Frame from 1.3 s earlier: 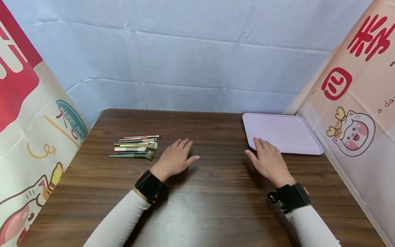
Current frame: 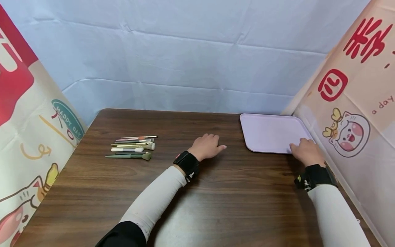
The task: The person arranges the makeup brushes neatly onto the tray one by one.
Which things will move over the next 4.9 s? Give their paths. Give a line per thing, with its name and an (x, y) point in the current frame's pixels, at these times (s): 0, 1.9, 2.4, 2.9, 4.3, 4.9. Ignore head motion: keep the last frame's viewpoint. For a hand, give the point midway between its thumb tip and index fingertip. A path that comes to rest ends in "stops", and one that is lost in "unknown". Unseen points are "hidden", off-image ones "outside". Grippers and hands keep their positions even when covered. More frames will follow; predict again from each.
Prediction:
lavender plastic tray: (278, 133) (265, 138) (260, 140) (251, 143) (218, 151) (214, 151)
left hand: (226, 142) (237, 142) (231, 145) (220, 150) (183, 161) (179, 161)
right hand: (301, 144) (310, 159) unknown

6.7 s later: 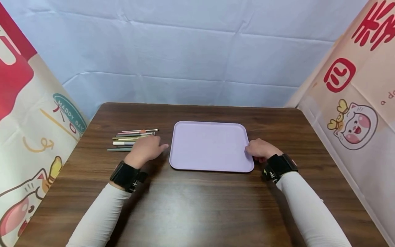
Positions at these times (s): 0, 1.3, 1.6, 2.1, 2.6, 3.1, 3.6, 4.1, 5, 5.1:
large green makeup brush: (127, 150) (132, 147) (132, 148) (135, 149) (141, 148) (150, 145) (160, 145) (171, 142) (212, 143) (214, 143)
left hand: (167, 148) (138, 149) (137, 149) (138, 151) (145, 149) (154, 147) (165, 145) (177, 142) (217, 142) (220, 141)

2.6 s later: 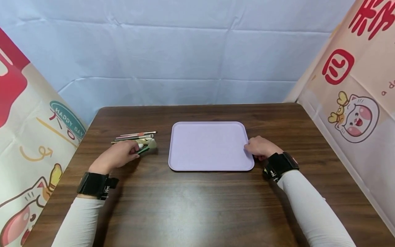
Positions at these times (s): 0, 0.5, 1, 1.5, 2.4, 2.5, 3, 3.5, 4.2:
large green makeup brush: (139, 153) (147, 150) (157, 149) (169, 146) (210, 144) (213, 144) (221, 142) (233, 145) (239, 145)
left hand: (144, 154) (152, 151) (164, 149) (175, 145) (216, 142) (218, 141) (226, 140) (237, 142) (243, 144)

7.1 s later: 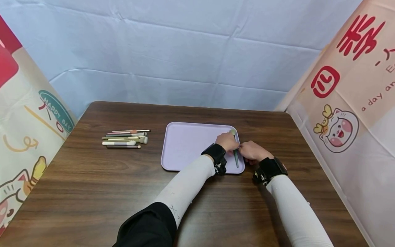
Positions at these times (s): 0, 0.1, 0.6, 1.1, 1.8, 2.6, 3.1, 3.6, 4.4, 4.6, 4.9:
left hand: (239, 147) (239, 147) (237, 142) (224, 134) (199, 132) (170, 133) (151, 137) (136, 141) (132, 148) stops

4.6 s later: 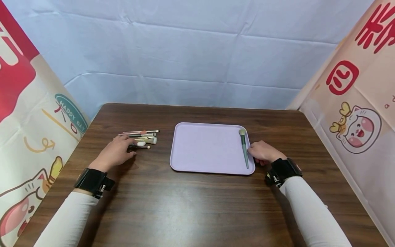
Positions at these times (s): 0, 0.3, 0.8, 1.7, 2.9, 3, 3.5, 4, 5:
thin black makeup brush: (135, 147) (135, 147) (135, 149) (146, 143) (199, 138) (202, 139) (218, 142) (225, 141) (234, 144)
left hand: (141, 148) (139, 149) (139, 150) (148, 146) (204, 137) (207, 137) (221, 142) (229, 142) (238, 144)

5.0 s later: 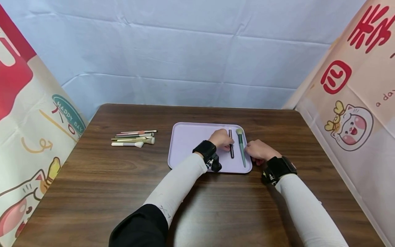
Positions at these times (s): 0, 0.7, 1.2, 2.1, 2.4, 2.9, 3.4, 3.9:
left hand: (235, 143) (237, 145) (237, 146) (238, 146) (238, 146) (237, 143) (225, 137) (212, 133)

